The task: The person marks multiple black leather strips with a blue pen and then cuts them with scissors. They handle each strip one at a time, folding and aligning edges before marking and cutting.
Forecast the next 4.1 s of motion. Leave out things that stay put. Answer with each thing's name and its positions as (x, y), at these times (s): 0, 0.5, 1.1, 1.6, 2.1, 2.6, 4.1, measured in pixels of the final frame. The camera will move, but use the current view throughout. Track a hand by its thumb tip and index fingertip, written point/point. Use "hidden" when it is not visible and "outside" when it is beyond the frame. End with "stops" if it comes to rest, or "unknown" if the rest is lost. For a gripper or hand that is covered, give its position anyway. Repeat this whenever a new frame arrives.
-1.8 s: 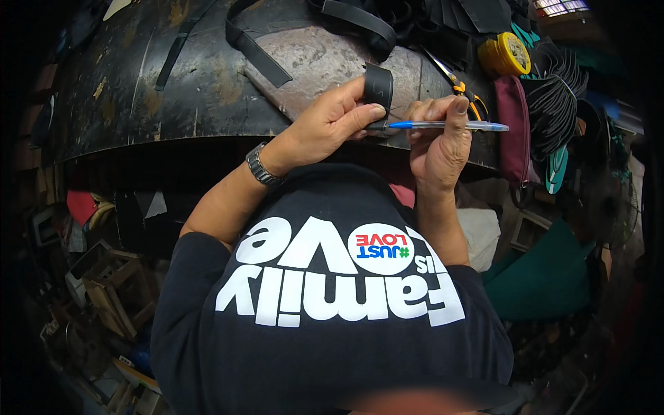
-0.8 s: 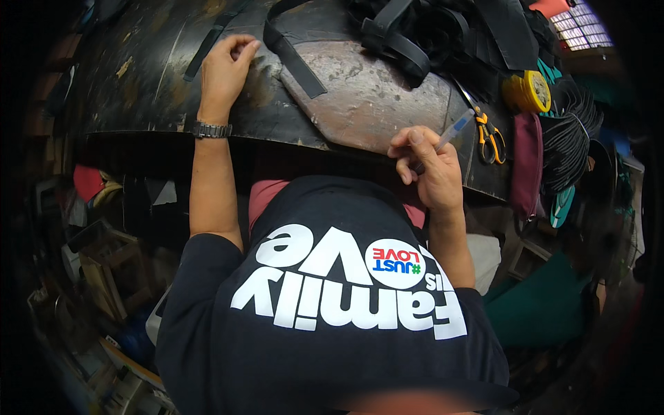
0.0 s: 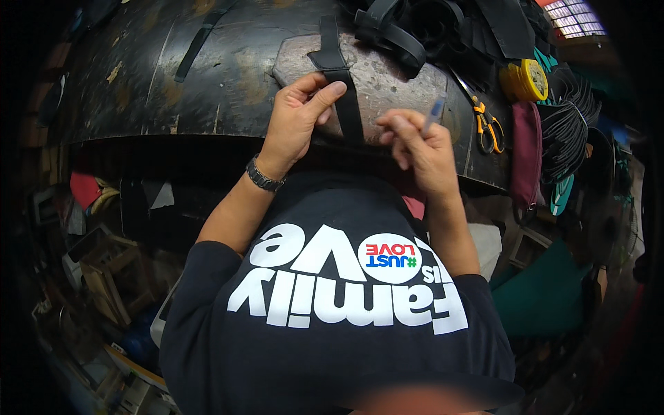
blue ballpoint pen: (428, 124) (490, 131) (507, 169) (427, 176) (419, 173) (419, 175) (446, 160)
orange-handled scissors: (479, 109) (479, 111) (485, 148) (411, 155) (403, 151) (403, 151) (423, 142)
black leather strip: (335, 71) (336, 74) (341, 69) (343, 65) (346, 67) (348, 72) (349, 83)
clear pen cap: (437, 109) (483, 121) (510, 159) (421, 166) (413, 165) (412, 167) (448, 151)
left hand: (341, 89)/(344, 81) (335, 85)/(340, 82) (344, 77)/(350, 74) (353, 73)/(357, 74) (358, 82)/(365, 80) (365, 91)/(367, 86) (370, 106)/(367, 85)
right hand: (400, 120)/(383, 123) (492, 140)/(495, 130) (481, 176)/(486, 171) (406, 201)/(422, 177) (396, 195)/(411, 171) (395, 192)/(413, 174) (418, 177)/(424, 169)

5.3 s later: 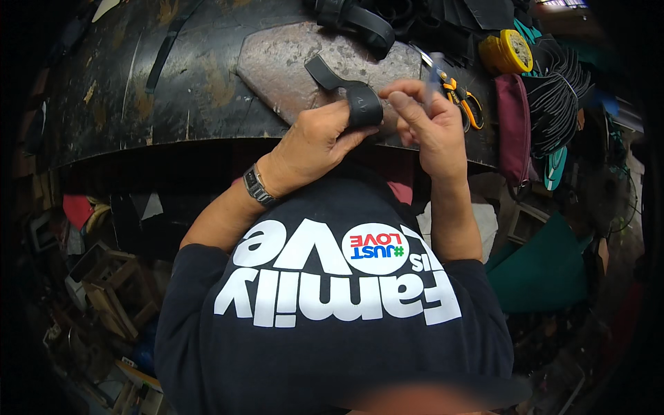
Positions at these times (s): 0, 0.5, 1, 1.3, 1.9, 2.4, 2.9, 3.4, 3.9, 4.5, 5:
blue ballpoint pen: (431, 91) (474, 114) (417, 134) (425, 126) (416, 120) (408, 130) (395, 127) (394, 122) (428, 123) (408, 116) (409, 123)
black leather strip: (358, 100) (406, 90) (342, 112) (340, 112) (337, 109) (334, 94) (329, 90) (316, 79) (328, 82) (359, 92) outside
clear pen cap: (435, 68) (508, 104) (406, 127) (427, 111) (416, 105) (409, 121) (392, 113) (393, 114) (478, 109) (437, 87) (433, 85)
left hand: (365, 134)/(374, 116) (370, 119)/(386, 151) (366, 110)/(376, 101) (368, 124)/(379, 105) (366, 129)/(376, 111) (369, 130)/(375, 117) (363, 124)/(367, 111) (355, 115)/(360, 106) (363, 118)/(368, 113) (372, 139)/(375, 124) outside
right hand: (392, 99)/(387, 98) (409, 117)/(409, 94) (398, 139)/(403, 126) (395, 138)/(405, 127) (389, 133)/(399, 123) (384, 139)/(396, 132) (377, 140)/(387, 120) (373, 131)/(372, 135) (441, 103)/(418, 114) (413, 94)/(398, 118) (423, 94)/(406, 122)

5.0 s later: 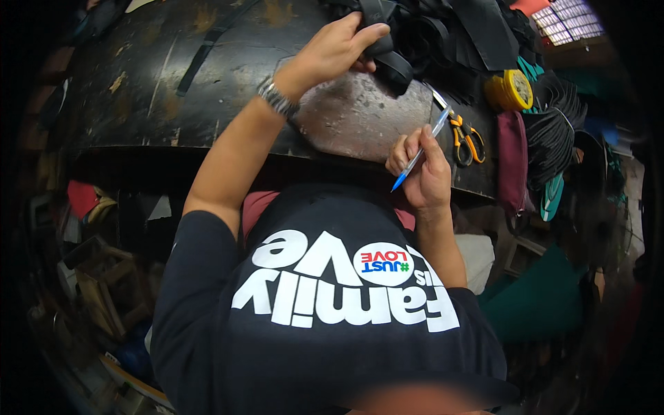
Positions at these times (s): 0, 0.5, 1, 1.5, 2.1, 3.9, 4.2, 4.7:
blue ballpoint pen: (419, 154) (421, 153) (423, 132) (435, 136) (405, 167) (427, 174) (422, 176) (424, 161)
black leather strip: (376, 25) (316, 50) stops
black leather strip: (201, 54) (215, 33) (337, 136) (417, 144) (369, 129) (348, 151) (345, 148) (339, 155)
clear pen cap: (442, 120) (448, 126) (430, 120) (447, 126) (390, 158) (431, 170) (425, 173) (428, 149)
left hand: (381, 34)/(378, 37) (206, 44)/(192, 43) (349, 122)/(351, 104) (383, 160)/(389, 194) (380, 151)/(390, 147) (377, 176)/(391, 158) (383, 182)/(391, 158) (383, 174)/(388, 161)
right hand: (433, 129)/(417, 153) (426, 138)/(411, 152) (384, 145)/(391, 114) (414, 127)/(411, 129) (389, 175)/(395, 158) (400, 174)/(411, 167) (397, 173)/(406, 167) (398, 178)/(410, 158)

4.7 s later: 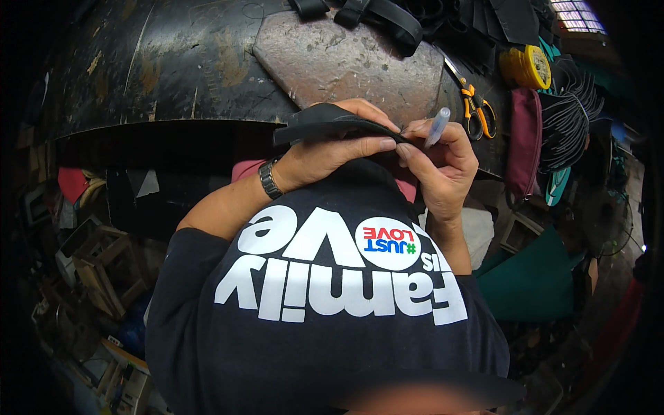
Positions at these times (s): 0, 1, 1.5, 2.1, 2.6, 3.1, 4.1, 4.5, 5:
blue ballpoint pen: (434, 135) (417, 122) (467, 113) (443, 117) (422, 117) (439, 123) (487, 110) (424, 93) (436, 124)
black leather strip: (334, 124) (339, 90) (342, 67) (359, 78) (373, 84) (366, 84) (381, 17) (364, 20) (364, 20)
clear pen cap: (440, 121) (422, 104) (510, 87) (493, 102) (456, 92) (497, 108) (520, 86) (415, 84) (427, 119)
left hand: (385, 147)/(392, 132) (382, 141)/(384, 125) (373, 113)/(375, 98) (376, 124)/(381, 111) (381, 139)/(389, 124) (377, 125)/(385, 116) (372, 44)/(369, 24) (424, 95)/(433, 77) (428, 120)/(434, 115)
right hand: (403, 152)/(418, 130) (395, 142)/(403, 124) (458, 112)/(434, 113) (450, 108)/(434, 109) (434, 103)/(417, 117) (444, 112)/(428, 113) (481, 105)/(456, 110) (434, 113)/(428, 99) (432, 133)/(433, 134)

